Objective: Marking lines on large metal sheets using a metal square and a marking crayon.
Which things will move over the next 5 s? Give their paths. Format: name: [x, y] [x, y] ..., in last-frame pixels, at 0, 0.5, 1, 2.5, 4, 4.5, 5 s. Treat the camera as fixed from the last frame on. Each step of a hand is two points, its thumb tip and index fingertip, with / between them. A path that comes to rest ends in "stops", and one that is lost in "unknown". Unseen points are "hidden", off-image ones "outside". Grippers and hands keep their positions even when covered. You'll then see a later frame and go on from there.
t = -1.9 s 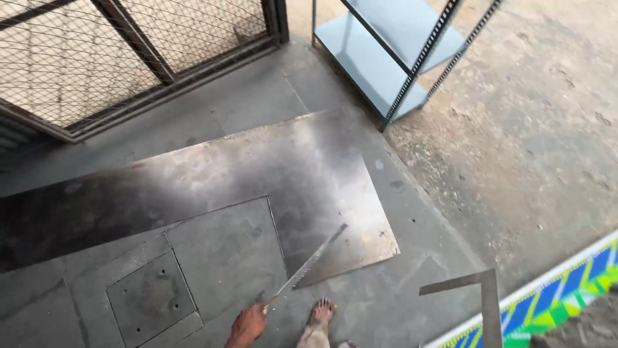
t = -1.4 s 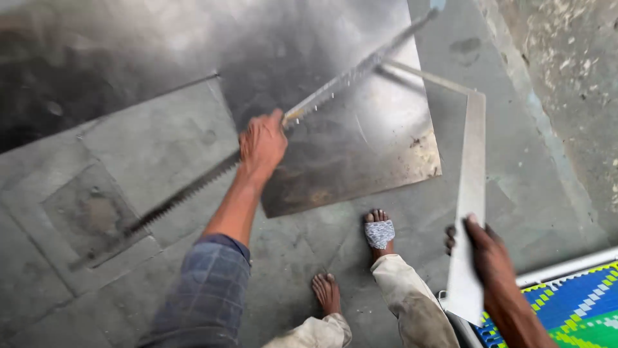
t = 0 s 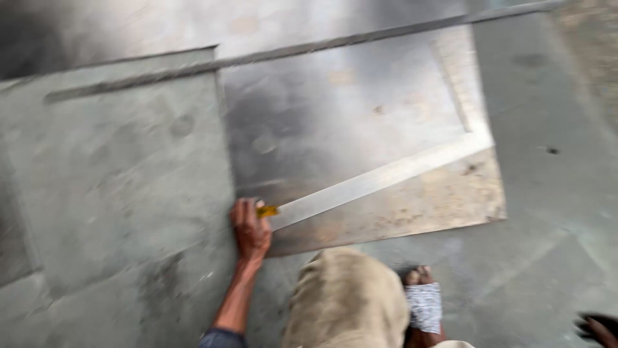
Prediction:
L-shaped metal square: [406, 169] [406, 169] [406, 169] [406, 169] [353, 241] [367, 252] [381, 241]
small yellow marking tool: [267, 210] [241, 233] [206, 233] [456, 217] hidden hidden hidden
large notched metal sheet: [319, 87] [325, 104] [325, 111] [330, 143] stops
left hand: [259, 207]/[257, 203] [240, 237]/[237, 236] [214, 229]/[227, 230] [320, 216]/[313, 197] [244, 247]/[246, 221] [241, 248]/[243, 221] [251, 257]/[243, 221]
right hand: [525, 306]/[524, 297] [498, 204]/[509, 201] [494, 208]/[494, 208] [445, 226]/[446, 220] unknown

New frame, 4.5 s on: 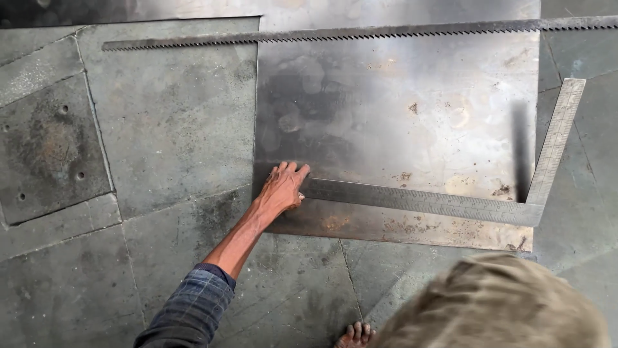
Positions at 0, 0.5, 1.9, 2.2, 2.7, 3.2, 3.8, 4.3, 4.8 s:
L-shaped metal square: [439, 204] [438, 197] [431, 191] [421, 209] [414, 211] stops
small yellow marking tool: hidden hidden [604, 184] [607, 201] [594, 217] [565, 177] [564, 216] [554, 214] [553, 214]
left hand: [299, 198]/[303, 173] [309, 207]/[305, 172] [353, 207]/[343, 174] [387, 226]/[395, 193] [377, 223]/[391, 192] [376, 225]/[390, 194] [375, 223]/[386, 195] [377, 225]/[389, 197] [398, 226]/[414, 197]

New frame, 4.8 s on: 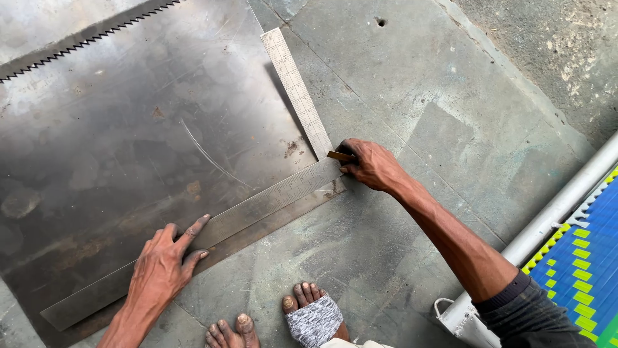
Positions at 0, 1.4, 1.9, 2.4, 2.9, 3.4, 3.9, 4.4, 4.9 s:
small yellow marking tool: [340, 157] [349, 188] [353, 213] [350, 187] [354, 185] [351, 188] [380, 157] stops
right hand: [342, 168]/[342, 154] [344, 193]/[346, 183] [346, 213]/[349, 205] [348, 194]/[346, 182] [348, 203]/[347, 193] [349, 195]/[344, 183] [369, 161]/[371, 153] stops

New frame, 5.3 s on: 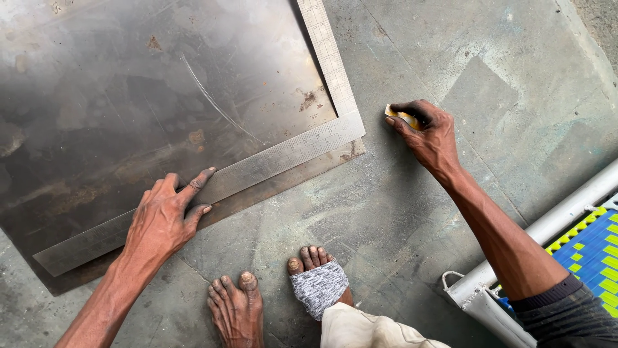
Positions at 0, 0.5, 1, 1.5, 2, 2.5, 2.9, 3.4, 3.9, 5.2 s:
small yellow marking tool: [402, 117] [402, 117] [402, 117] [383, 129] [365, 114] [369, 117] [373, 112] [372, 112] [417, 98] [372, 144]
left hand: [207, 211]/[209, 172] [207, 213]/[210, 173] [207, 212]/[210, 173] [207, 212]/[210, 172] [215, 204]/[216, 164] [243, 191]/[250, 149] [239, 189]/[246, 148] [241, 187]/[246, 145] [240, 188]/[246, 144] [237, 191]/[243, 148]

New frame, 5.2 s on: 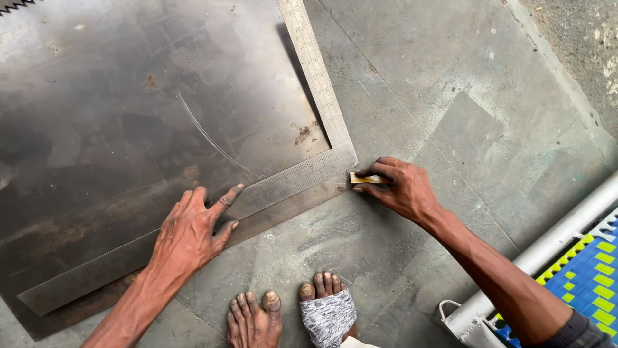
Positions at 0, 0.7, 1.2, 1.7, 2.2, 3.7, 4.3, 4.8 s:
small yellow marking tool: [366, 179] [359, 185] [359, 178] [362, 187] [360, 177] [359, 174] [381, 173] [362, 177]
right hand: [362, 188]/[362, 173] [361, 194]/[371, 194] [360, 186]/[356, 173] [361, 200]/[360, 190] [352, 180]/[354, 170] [354, 179]/[353, 166] [371, 186]/[370, 174] [360, 185]/[357, 171]

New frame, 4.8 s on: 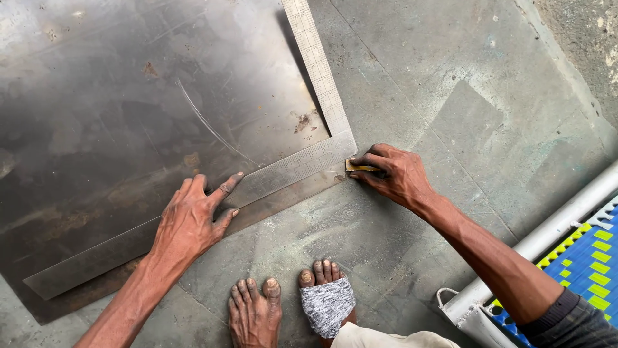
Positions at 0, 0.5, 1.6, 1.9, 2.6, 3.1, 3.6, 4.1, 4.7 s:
L-shaped metal square: [247, 189] [246, 195] [243, 195] [248, 195] [247, 197] [244, 195] [242, 197] [235, 198] [241, 196]
small yellow marking tool: [361, 167] [358, 205] [343, 132] [348, 132] [349, 131] [341, 132] stops
left hand: [234, 216]/[238, 175] [231, 209]/[236, 167] [130, 271]/[107, 255] [131, 274]/[111, 254] [133, 273]/[115, 251] [123, 276]/[102, 257] [127, 272]/[104, 249] [48, 300]/[30, 291] [53, 306]/[29, 289]
right hand: [359, 175]/[356, 161] [359, 204]/[368, 192] [342, 142]/[349, 122] [344, 144]/[349, 125] [346, 141]/[352, 123] [343, 146]/[347, 126] [344, 143]/[347, 124] [346, 143]/[352, 125] [347, 145]/[352, 125]

